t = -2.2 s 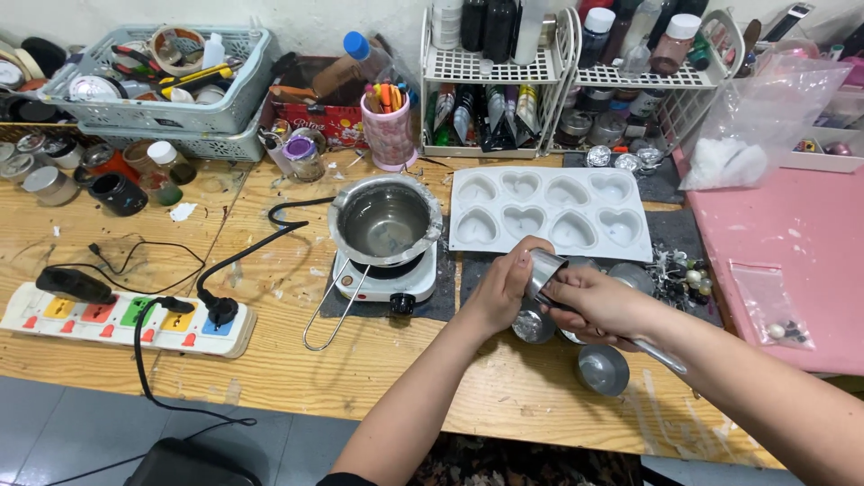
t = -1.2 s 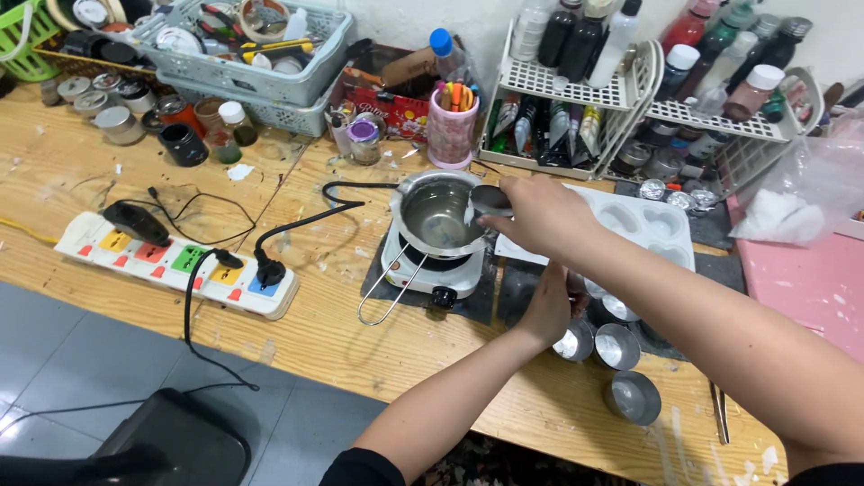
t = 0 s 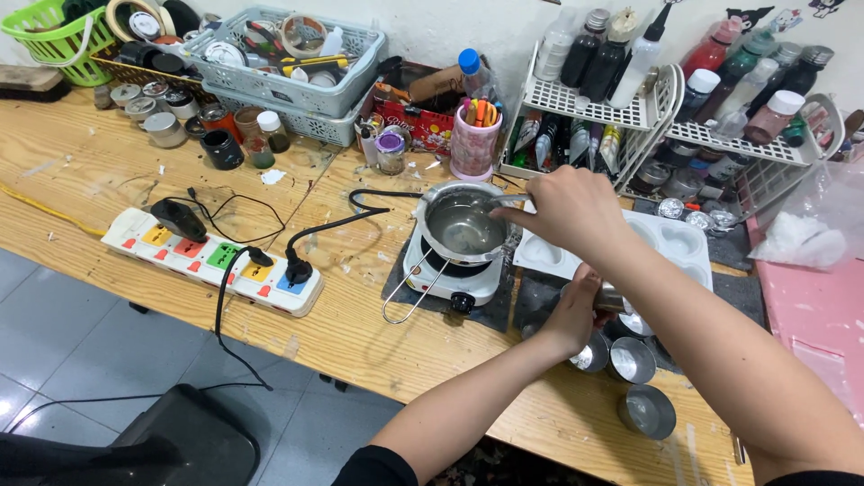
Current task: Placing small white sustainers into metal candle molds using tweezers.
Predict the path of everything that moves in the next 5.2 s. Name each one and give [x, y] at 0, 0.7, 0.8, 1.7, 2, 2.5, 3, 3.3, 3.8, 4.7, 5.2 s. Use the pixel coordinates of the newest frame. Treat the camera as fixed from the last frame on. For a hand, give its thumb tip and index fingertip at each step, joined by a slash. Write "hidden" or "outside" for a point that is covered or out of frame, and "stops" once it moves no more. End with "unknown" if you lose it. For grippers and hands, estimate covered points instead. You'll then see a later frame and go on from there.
small metal cup mold: [609, 298] [625, 314] [635, 324] [634, 316] [631, 316] [628, 319] [626, 320] [626, 318] [606, 271] [609, 279] [619, 280]
metal spoon: [520, 200] [662, 303] [670, 310] [668, 304] [665, 304] [663, 308] [657, 308] [657, 306] [691, 257] [656, 280] [635, 282]
black hot plate knob: [462, 302] [462, 302] [462, 302] [470, 308] [469, 307] [469, 307] [467, 308] [478, 312] stops
left hand: [591, 275]/[612, 267] [596, 284]/[620, 294] [610, 290]/[628, 304] [487, 322]/[467, 329] [482, 320]/[466, 332] [486, 322]/[466, 330] [487, 324]/[466, 329] [508, 346]/[482, 346] [578, 244]/[624, 274] [580, 257]/[605, 254] [598, 269]/[613, 261]
right hand: [495, 221]/[548, 212] [647, 314]/[641, 294] [651, 321]/[650, 303] [650, 312]/[652, 301] [648, 313]/[650, 301] [647, 319]/[647, 304] [642, 318]/[643, 304] [644, 319]/[643, 302] [685, 273]/[702, 244] [677, 297]/[684, 291] [661, 305]/[663, 301]

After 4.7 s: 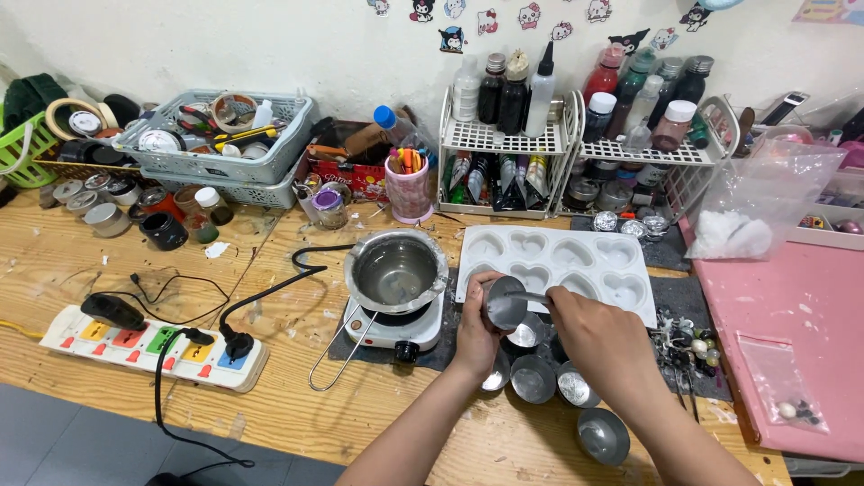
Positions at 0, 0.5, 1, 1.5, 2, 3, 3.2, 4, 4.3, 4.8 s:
small metal cup mold: [505, 302] [512, 301] [513, 320] [514, 328] [530, 341] [524, 323] [507, 323] [524, 339] [515, 315] [517, 327]
metal spoon: [536, 298] [526, 302] [522, 307] [526, 313] [542, 324] [539, 313] [517, 317] [544, 324] [535, 312] [531, 324]
left hand: [474, 286]/[500, 278] [489, 295]/[507, 284] [489, 298]/[512, 307] [499, 300]/[517, 318] [517, 309]/[536, 329] [501, 308]/[529, 304] [484, 309]/[509, 309] [500, 319]/[526, 323] [504, 315]/[511, 295] [494, 303]/[520, 315]
right hand: [554, 312]/[562, 305] [552, 320]/[552, 316] [550, 329]/[551, 324] [553, 330]/[557, 328] [571, 340]/[571, 335] [573, 327]/[579, 334] [541, 343]/[547, 342] [563, 339]/[569, 334] [560, 336]/[563, 325] [557, 335]/[557, 332]

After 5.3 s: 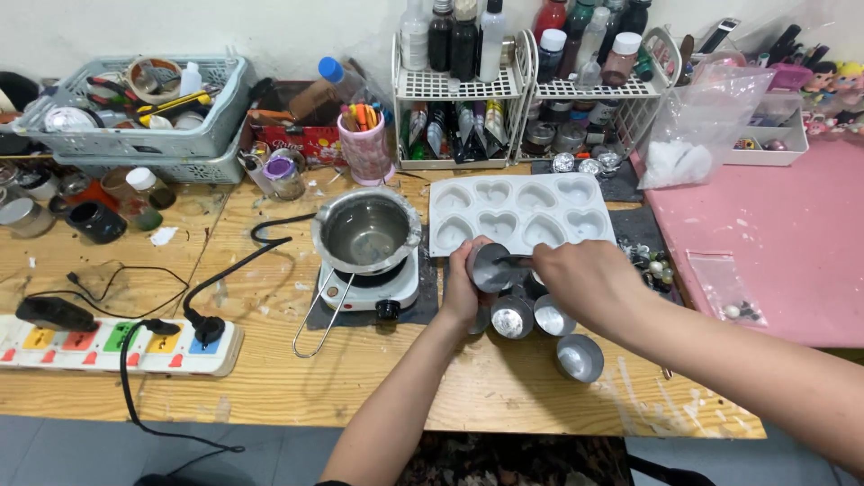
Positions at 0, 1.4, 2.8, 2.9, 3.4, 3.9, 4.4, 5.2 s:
small metal cup mold: [489, 267] [506, 279] [495, 263] [493, 264] [490, 265] [496, 270] [502, 286] [510, 291]
metal spoon: [518, 259] [577, 328] [383, 210] [385, 212] [421, 188] [538, 260] [513, 275] [606, 362]
left hand: [465, 240]/[493, 259] [491, 259]/[517, 266] [462, 241]/[485, 280] [463, 240]/[489, 276] [460, 242]/[496, 281] [461, 252]/[501, 244] [479, 261]/[511, 265] [490, 274]/[516, 275]
right hand: [551, 272]/[553, 266] [511, 293]/[522, 316] [387, 216]/[410, 210] [385, 220]/[410, 210] [418, 203]/[435, 197] [552, 273]/[559, 258] [547, 294]/[546, 284] [522, 305]/[532, 317]

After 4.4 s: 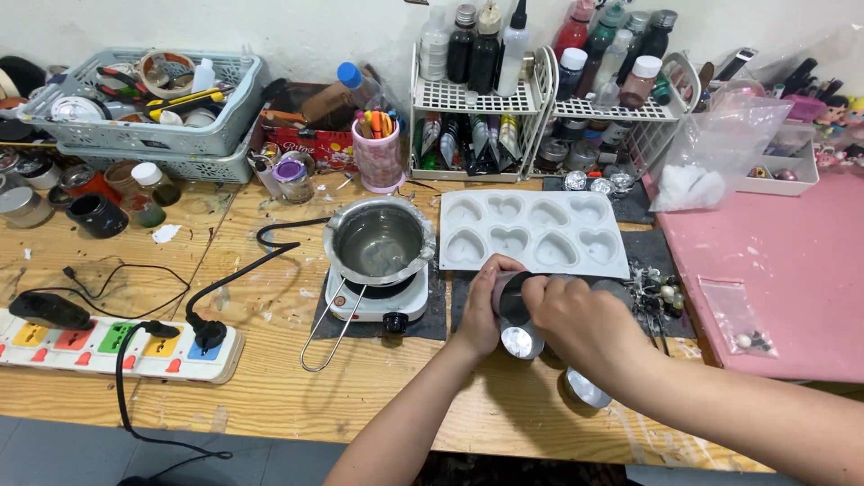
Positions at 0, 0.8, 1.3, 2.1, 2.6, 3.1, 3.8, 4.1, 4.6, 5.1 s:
small metal cup mold: [512, 296] [520, 301] [517, 298] [497, 281] [512, 279] [515, 281] [517, 285] [515, 280] [506, 287] [522, 295]
metal spoon: [524, 285] [615, 376] [594, 360] [560, 297] [409, 209] [408, 201] [402, 198] [424, 193] [535, 258] [543, 283]
left hand: [489, 270]/[521, 275] [501, 283]/[526, 285] [495, 287]/[521, 279] [468, 265]/[500, 266] [475, 256]/[502, 252] [476, 258]/[500, 242] [479, 258]/[502, 241] [478, 253]/[512, 254] [476, 257]/[508, 264] [496, 261]/[524, 277]
right hand: [557, 305]/[557, 295] [530, 316]/[540, 328] [519, 316]/[529, 341] [503, 252]/[510, 286] [395, 233]/[432, 216] [403, 222]/[425, 189] [382, 222]/[419, 198] [406, 216]/[451, 192] [553, 269]/[545, 249] [575, 306]/[553, 276]

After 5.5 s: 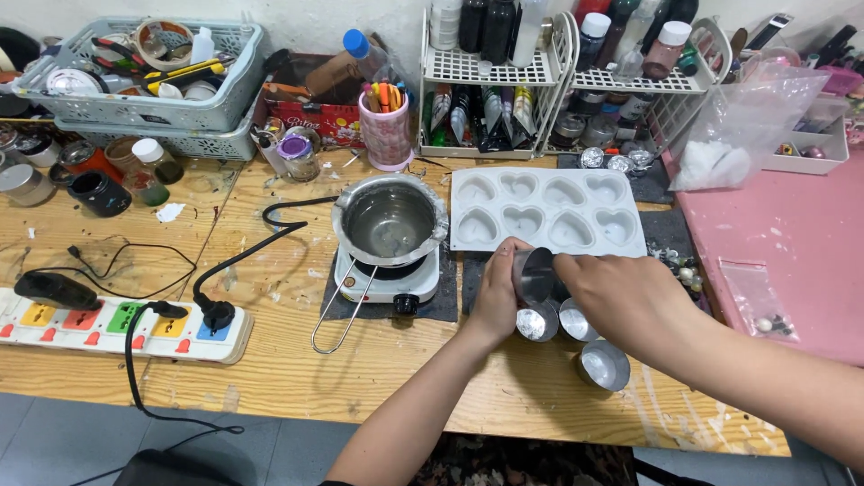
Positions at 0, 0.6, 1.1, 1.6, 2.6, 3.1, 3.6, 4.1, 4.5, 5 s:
small metal cup mold: [533, 274] [523, 270] [525, 279] [530, 282] [545, 299] [551, 296] [508, 275] [521, 271] stops
metal spoon: [547, 270] [540, 263] [540, 272] [550, 264] [558, 289] [637, 362] [595, 309] [430, 198] stops
left hand: [503, 244]/[532, 262] [505, 279]/[515, 249] [502, 268]/[522, 258] [502, 255]/[530, 262] [532, 264]/[548, 294] [532, 269]/[557, 280] [487, 249]/[512, 255] [484, 247]/[509, 245] [483, 245]/[519, 237] [486, 243]/[516, 255]
right hand: [584, 287]/[576, 268] [572, 281]/[578, 280] [567, 294]/[570, 286] [590, 297]/[593, 281] [580, 331]/[577, 317] [552, 310]/[560, 337] [529, 267]/[539, 305] [413, 224]/[450, 205] [408, 205]/[458, 199] [418, 211]/[461, 195]

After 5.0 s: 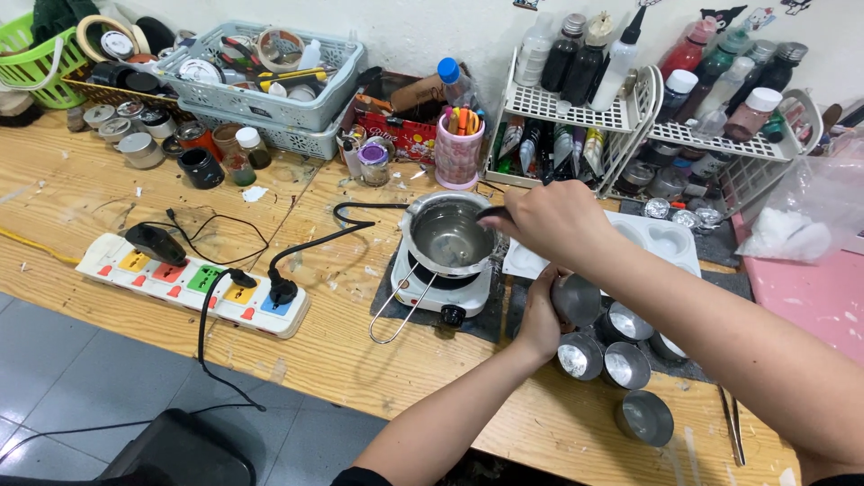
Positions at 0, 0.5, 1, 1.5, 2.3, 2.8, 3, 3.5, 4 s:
small metal cup mold: [576, 298] [577, 293] [595, 301] [588, 311] [590, 332] [598, 310] [604, 317] [598, 327] [596, 340]
metal spoon: [497, 215] [569, 201] [646, 308] [597, 314] [595, 329] [615, 301] [621, 304] [612, 315] [609, 324]
left hand: [544, 266]/[572, 283] [545, 268]/[581, 268] [561, 279]/[604, 273] [561, 280]/[599, 291] [585, 291]/[607, 318] [574, 281]/[604, 290] [589, 288]/[616, 302] [588, 294]/[607, 314] [594, 307]/[613, 340]
right hand: [488, 223]/[530, 215] [580, 212]/[586, 202] [668, 327]/[671, 307] [634, 337]/[635, 336] [630, 354]/[630, 347] [631, 329]/[632, 312] [646, 334]/[641, 316] [628, 354]/[623, 337] [628, 367]/[623, 340]

